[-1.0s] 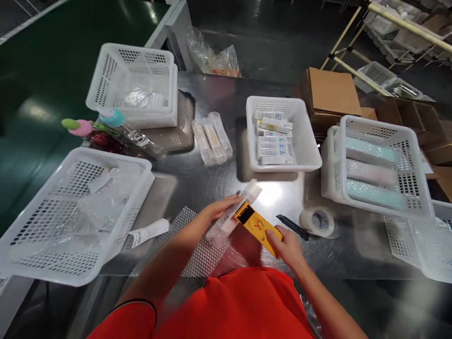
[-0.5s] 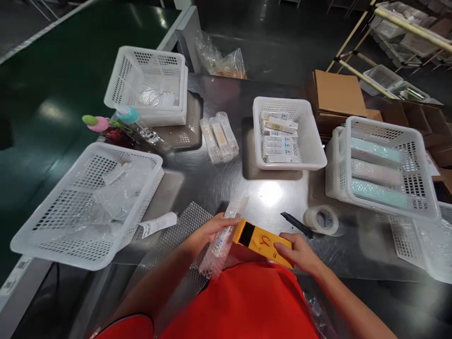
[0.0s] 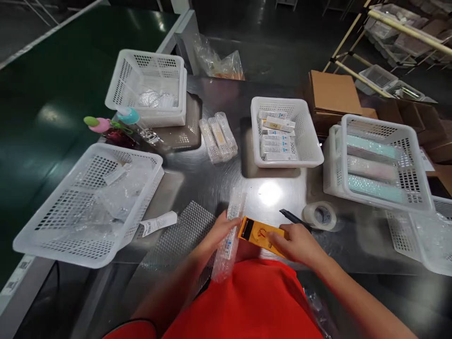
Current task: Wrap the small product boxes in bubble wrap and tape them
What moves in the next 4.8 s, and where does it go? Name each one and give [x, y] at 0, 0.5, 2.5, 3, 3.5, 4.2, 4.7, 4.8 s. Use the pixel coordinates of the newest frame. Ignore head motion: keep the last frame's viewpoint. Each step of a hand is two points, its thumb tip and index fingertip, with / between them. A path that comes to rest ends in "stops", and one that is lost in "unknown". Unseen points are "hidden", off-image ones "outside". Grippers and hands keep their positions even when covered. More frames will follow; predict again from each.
orange tape dispenser: [264, 236] [283, 236] hidden hidden hidden [327, 228] stops
small white and blue box in bubble wrap: [229, 237] [236, 249] [200, 140] stops
small white box with yellow label: [278, 124] [278, 124] [278, 124] [290, 111] [243, 207] [243, 199] [236, 201] [236, 201]
long bubble wrap sheet: [180, 245] [180, 245] [180, 245] [193, 255] [188, 265] [184, 255] stops
left hand: [245, 218]/[242, 211] [253, 226]/[250, 219] [206, 149]/[195, 142] [227, 224]/[220, 211] [219, 219]/[217, 209] [232, 224]/[220, 208] stops
right hand: [269, 232]/[282, 245] [279, 221]/[290, 233] [291, 138]/[289, 129] [290, 120]/[295, 114] [237, 213]/[241, 204] [242, 204]/[243, 195] [237, 206]/[237, 197] [237, 206]/[237, 197]

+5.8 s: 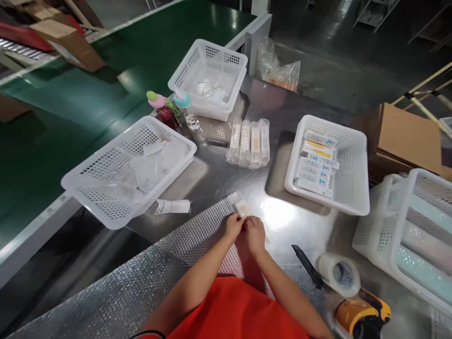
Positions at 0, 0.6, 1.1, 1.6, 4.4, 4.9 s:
long bubble wrap sheet: [184, 254] [181, 258] [179, 259] [175, 264] [164, 264] [176, 257]
black utility knife: [307, 266] [307, 266] [307, 266] [307, 266] hidden [290, 307]
right hand: [248, 224]/[243, 224] [252, 220]/[252, 213] [250, 223]/[251, 217] [242, 224]/[241, 220] unknown

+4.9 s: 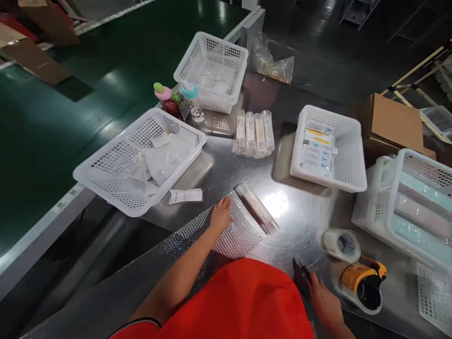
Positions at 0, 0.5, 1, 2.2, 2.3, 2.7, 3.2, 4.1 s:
orange tape dispenser: [363, 282] [363, 282] [363, 282] [363, 282] [363, 282] [363, 282] [363, 282] [291, 216]
small white box with yellow label: [256, 208] [256, 205] [258, 203] [270, 202] [271, 201] [259, 202] [258, 208] [252, 210]
long bubble wrap sheet: [198, 240] [202, 240] [206, 237] [201, 234] stops
black utility knife: [302, 277] [303, 242] stops
left hand: [230, 218]/[232, 200] [239, 229]/[243, 222] [245, 208]/[242, 199] [266, 207]/[266, 209] [265, 207]/[266, 210] [260, 201]/[261, 200] [262, 214]/[264, 211] [263, 213]/[264, 216]
right hand: [307, 276]/[306, 271] [255, 213]/[252, 205] [260, 210]/[256, 203] [274, 206]/[270, 202] [275, 206]/[270, 203] [262, 206]/[260, 198] unknown

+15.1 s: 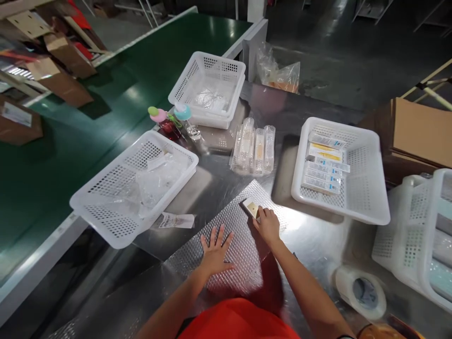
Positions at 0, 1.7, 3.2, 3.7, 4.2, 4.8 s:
small white box with orange label: [256, 215] [255, 216] [245, 224] [240, 223] [229, 231] [255, 221]
long bubble wrap sheet: [215, 252] [210, 252] [201, 262] [194, 264] [190, 268] [180, 288]
right hand: [255, 217]/[258, 206] [258, 225]/[253, 218] [251, 229]/[252, 219] [243, 233]/[241, 226] [233, 248]/[236, 229] [256, 229]/[252, 214]

